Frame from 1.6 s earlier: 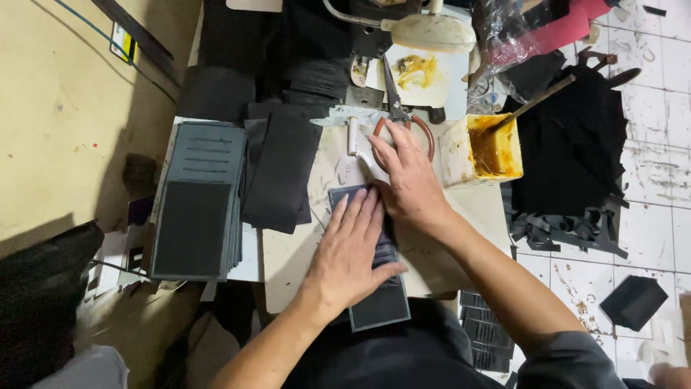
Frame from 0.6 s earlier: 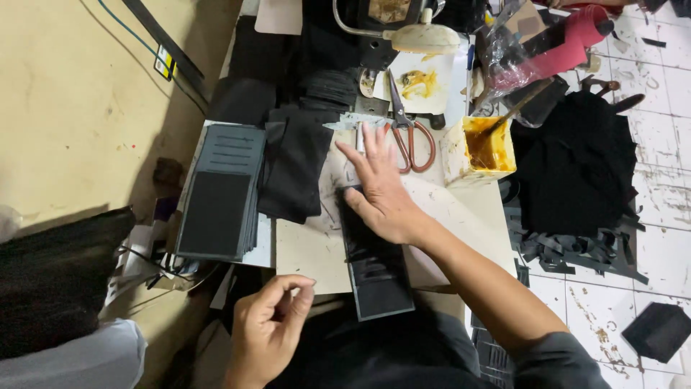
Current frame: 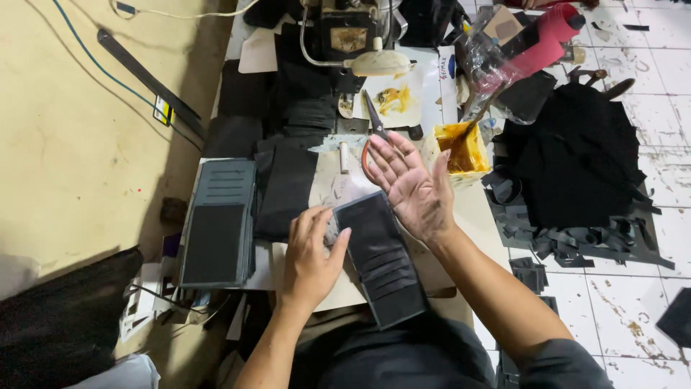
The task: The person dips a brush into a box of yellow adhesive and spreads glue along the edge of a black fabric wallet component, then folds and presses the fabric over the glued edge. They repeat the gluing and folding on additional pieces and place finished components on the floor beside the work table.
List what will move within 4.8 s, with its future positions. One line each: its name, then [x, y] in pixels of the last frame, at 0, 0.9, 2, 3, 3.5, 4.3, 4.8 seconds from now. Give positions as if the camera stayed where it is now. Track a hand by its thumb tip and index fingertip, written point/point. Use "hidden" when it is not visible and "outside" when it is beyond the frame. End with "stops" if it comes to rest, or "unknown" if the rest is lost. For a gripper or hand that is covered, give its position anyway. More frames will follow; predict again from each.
black lined wallet panel with card slots: [380, 259] [312, 227] [308, 236] [297, 236] [318, 229] [368, 274] [598, 209]
left hand: [350, 229]/[334, 211] [377, 301]/[368, 273] [378, 306]/[347, 269] [364, 294]/[351, 280] [368, 287]/[364, 285] [309, 257]/[322, 251] [444, 195]/[438, 175]
right hand: [456, 152]/[391, 129] [404, 194]/[385, 188] [343, 234]/[348, 181] [292, 240]/[282, 200] [365, 189]/[353, 164] [429, 298]/[415, 269] [617, 226]/[620, 204]

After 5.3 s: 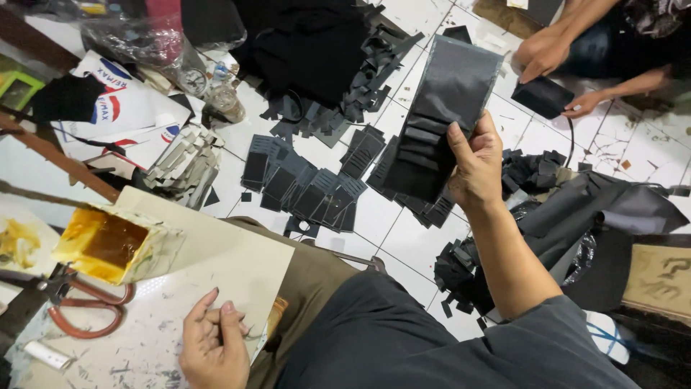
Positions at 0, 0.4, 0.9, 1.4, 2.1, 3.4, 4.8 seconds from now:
black lined wallet panel with card slots: [443, 119] [457, 125] [435, 188] hidden hidden hidden hidden
grey-blue slotted wallet panel: outside outside outside outside outside outside [232, 342]
small white glue brush: [48, 354] [48, 354] [48, 354] [48, 354] [121, 310] [176, 220] [192, 347]
left hand: [230, 310]/[215, 295] [227, 292]/[209, 283] [235, 294]/[217, 282] [298, 344]/[316, 296] outside outside outside
right hand: [449, 127]/[453, 104] [466, 124]/[472, 110] [449, 176]/[450, 177] [293, 359]/[250, 317] [130, 353]/[97, 356] [164, 253]/[148, 251] outside

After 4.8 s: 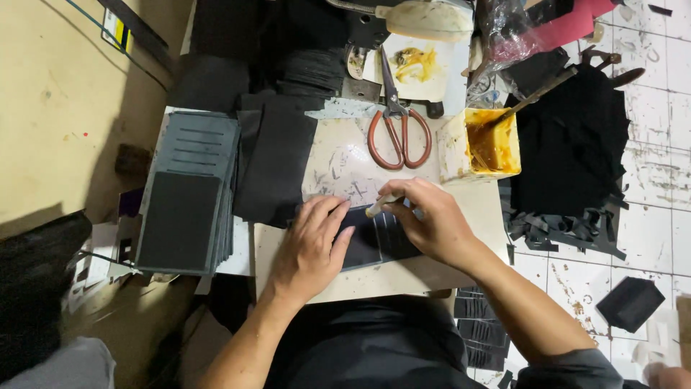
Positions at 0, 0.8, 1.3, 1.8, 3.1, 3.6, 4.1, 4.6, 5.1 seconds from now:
grey-blue slotted wallet panel: [362, 236] [360, 235] [361, 236] [361, 235] [362, 234] [370, 233] [356, 231] [368, 240] [363, 252]
small white glue brush: [383, 204] [377, 229] [377, 207] [374, 213] [382, 250] [482, 194] [484, 141] [496, 206] [428, 219]
left hand: [356, 227]/[352, 201] [354, 224]/[351, 204] [353, 226]/[351, 204] [354, 225]/[350, 203] [355, 225]/[351, 203] [355, 227]/[350, 204] [338, 236]/[337, 221] [355, 253]/[334, 204] [352, 269]/[326, 217]
right hand: [383, 208]/[380, 191] [376, 228]/[373, 219] [381, 206]/[372, 196] [381, 212]/[369, 202] [388, 247]/[373, 243] [492, 196]/[493, 187] [490, 144]/[484, 134] [505, 209]/[493, 193] [436, 223]/[434, 206]

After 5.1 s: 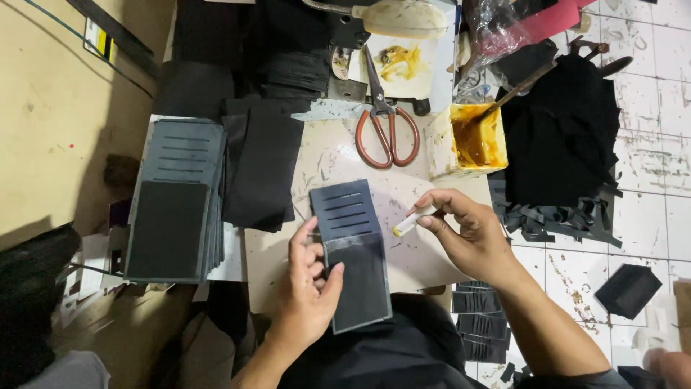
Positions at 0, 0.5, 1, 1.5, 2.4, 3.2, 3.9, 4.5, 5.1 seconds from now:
grey-blue slotted wallet panel: [351, 255] [341, 225] stops
small white glue brush: [413, 219] [381, 202] [375, 208] [379, 248] [424, 203] [316, 221] [399, 223] [485, 226] [376, 230]
left hand: [341, 272]/[313, 221] [304, 213]/[301, 179] [310, 210]/[304, 172] [309, 209]/[302, 170] [302, 211]/[293, 175] [308, 211]/[300, 170] [305, 211]/[294, 173] [308, 208]/[302, 172] [307, 208]/[301, 172]
right hand: [421, 223]/[419, 206] [384, 199]/[380, 184] [379, 210]/[373, 195] [380, 249]/[370, 239] [433, 209]/[445, 200] [317, 219]/[314, 214] [343, 287]/[322, 270] [498, 230]/[511, 222] [381, 227]/[372, 218]

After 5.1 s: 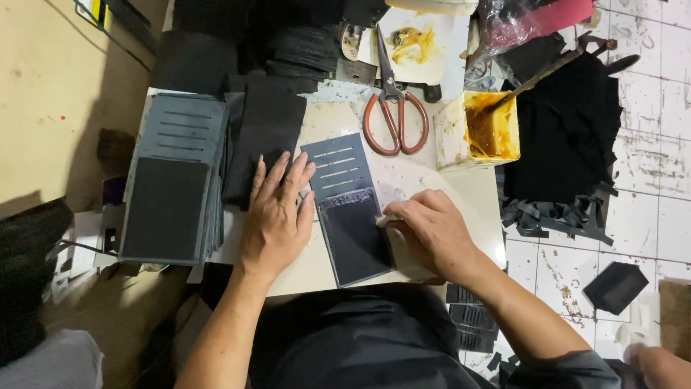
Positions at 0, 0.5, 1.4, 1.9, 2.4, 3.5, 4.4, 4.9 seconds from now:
small white glue brush: [387, 219] [439, 221] [349, 107] [360, 115] stops
black fabric lining strip: [266, 138] [266, 138] [266, 138] [266, 138] [267, 146] [367, 267] [361, 251] [361, 246]
left hand: [314, 193]/[310, 154] [314, 193]/[312, 155] [318, 197]/[315, 159] [316, 199]/[312, 156] [265, 186]/[263, 166] [345, 258]/[339, 263] [338, 225]/[325, 236] [337, 224]/[324, 237]
right hand: [391, 216]/[383, 206] [451, 227]/[444, 223] [354, 128]/[348, 124] [390, 171]/[382, 160] [377, 215]/[365, 195] [395, 249]/[407, 210] [381, 214]/[395, 174] [375, 205]/[407, 158]

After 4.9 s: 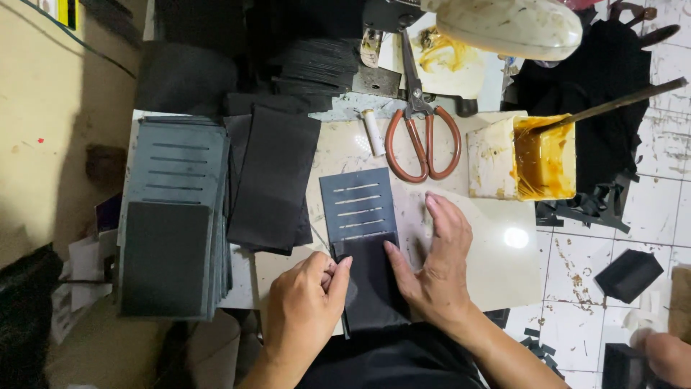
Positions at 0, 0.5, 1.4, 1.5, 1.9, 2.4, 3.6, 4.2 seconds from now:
grey-blue slotted wallet panel: [363, 236] [363, 236] [363, 236] [363, 236] [363, 236] [363, 236] [371, 240] [361, 258]
black fabric lining strip: [373, 292] [371, 290] [368, 309] [371, 304] [368, 306] [364, 306] [380, 317] [367, 331]
left hand: [346, 265]/[332, 280] [342, 265]/[326, 283] [321, 271]/[323, 246] [315, 269]/[327, 241] [317, 273]/[334, 243] outside/[400, 369] [371, 292]/[355, 250] [358, 331]/[357, 294]
right hand: [389, 245]/[428, 199] [387, 243]/[421, 194] [365, 245]/[407, 197] [347, 251]/[375, 207] [352, 288]/[374, 237] [368, 223]/[355, 175] [474, 345]/[449, 233] [416, 282]/[447, 221]

